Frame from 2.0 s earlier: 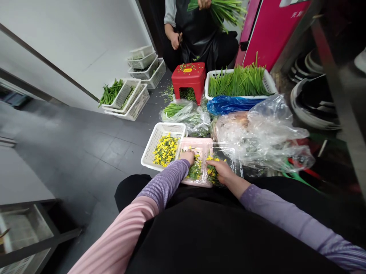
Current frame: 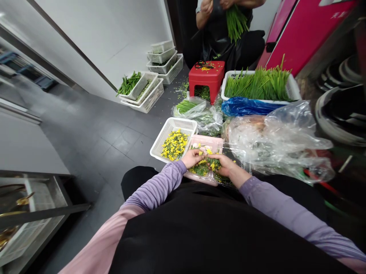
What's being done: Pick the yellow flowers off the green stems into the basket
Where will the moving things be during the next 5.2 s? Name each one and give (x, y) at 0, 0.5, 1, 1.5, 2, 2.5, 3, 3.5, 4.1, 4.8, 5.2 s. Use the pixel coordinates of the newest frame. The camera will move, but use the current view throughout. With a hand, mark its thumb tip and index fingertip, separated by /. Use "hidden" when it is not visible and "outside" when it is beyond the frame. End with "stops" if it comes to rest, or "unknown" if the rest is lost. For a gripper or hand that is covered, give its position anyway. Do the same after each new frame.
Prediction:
handful of yellow flowers: (212, 159) (211, 164) (216, 163) (214, 162) (214, 163) (215, 158) (213, 159) (213, 162) (218, 163) (214, 164) (181, 132)
right hand: (207, 155)/(205, 155) (206, 159)/(204, 159) (210, 162)/(207, 158) (210, 167)/(207, 163) (208, 163)/(207, 158) (209, 163)/(208, 157) (209, 164)/(209, 158) (208, 165)/(207, 161) (211, 159)/(209, 159) (208, 157)/(207, 157) (178, 123)/(178, 128)

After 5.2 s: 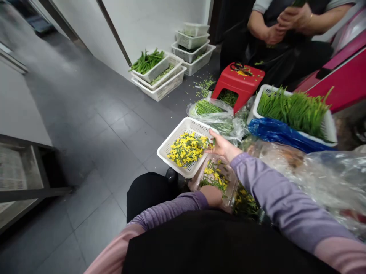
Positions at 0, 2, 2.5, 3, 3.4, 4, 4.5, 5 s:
handful of yellow flowers: hidden (271, 187) (266, 186) (262, 185) (272, 187) (248, 187) (260, 186) (255, 186)
right hand: (209, 132)/(204, 136) (268, 192)/(269, 189) unknown

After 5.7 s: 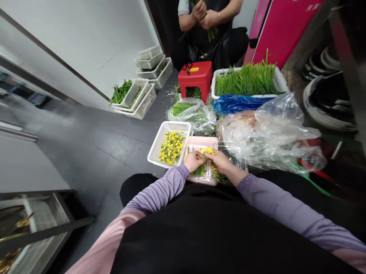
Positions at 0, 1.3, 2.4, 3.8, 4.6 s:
handful of yellow flowers: (208, 153) (208, 153) (218, 151) (210, 155) (209, 153)
left hand: (205, 160)/(203, 159) (204, 162)/(203, 164) (195, 156)/(194, 156) (204, 159)/(201, 163) (204, 152)/(201, 153)
right hand: (203, 153)/(206, 154) (204, 156)/(205, 157) (214, 147)/(215, 151) (202, 156)/(202, 155) (202, 158)/(203, 155)

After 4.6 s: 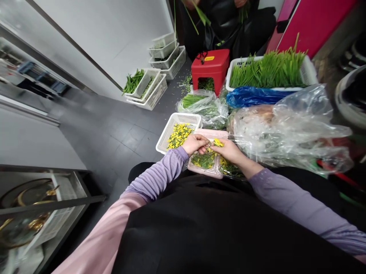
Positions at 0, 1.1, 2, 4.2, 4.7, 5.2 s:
clear plastic clamshell box: (217, 158) (217, 158) (217, 158) (219, 154) (202, 156) (205, 156)
handful of yellow flowers: (218, 144) (252, 145) (235, 155) hidden hidden hidden
left hand: (213, 142)/(210, 144) (191, 157)/(195, 154) (201, 163)/(203, 164) (196, 163)/(194, 160) (191, 157)/(193, 162) (195, 172)/(194, 171)
right hand: (210, 148)/(211, 146) (248, 140)/(247, 138) (225, 155)/(231, 155) unknown

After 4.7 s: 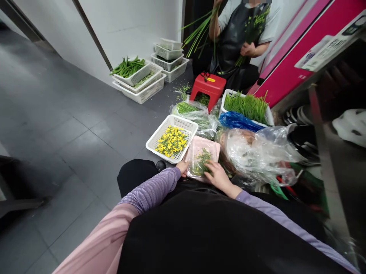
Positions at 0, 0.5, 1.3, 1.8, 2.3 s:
clear plastic clamshell box: (201, 161) (203, 162) (207, 164) (210, 165) (211, 166)
left hand: (190, 161)/(189, 166) (193, 176)/(191, 175) (190, 160)/(189, 161) unknown
right hand: (207, 174)/(206, 163) (215, 174)/(216, 174) (223, 172)/(223, 172) (223, 179)/(220, 181) (221, 187)/(225, 185)

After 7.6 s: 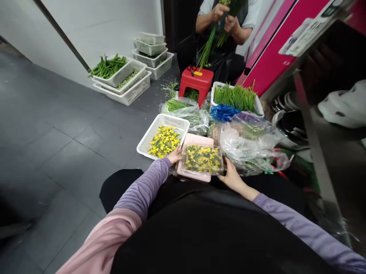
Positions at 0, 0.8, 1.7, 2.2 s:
clear clamshell box full of yellow flowers: (203, 159) (203, 158) (209, 154) (213, 156)
left hand: (185, 158)/(180, 145) (194, 171)/(188, 169) unknown
right hand: (218, 173)/(224, 156) (216, 171)/(213, 159) (245, 151)/(241, 153) (235, 161)/(235, 155)

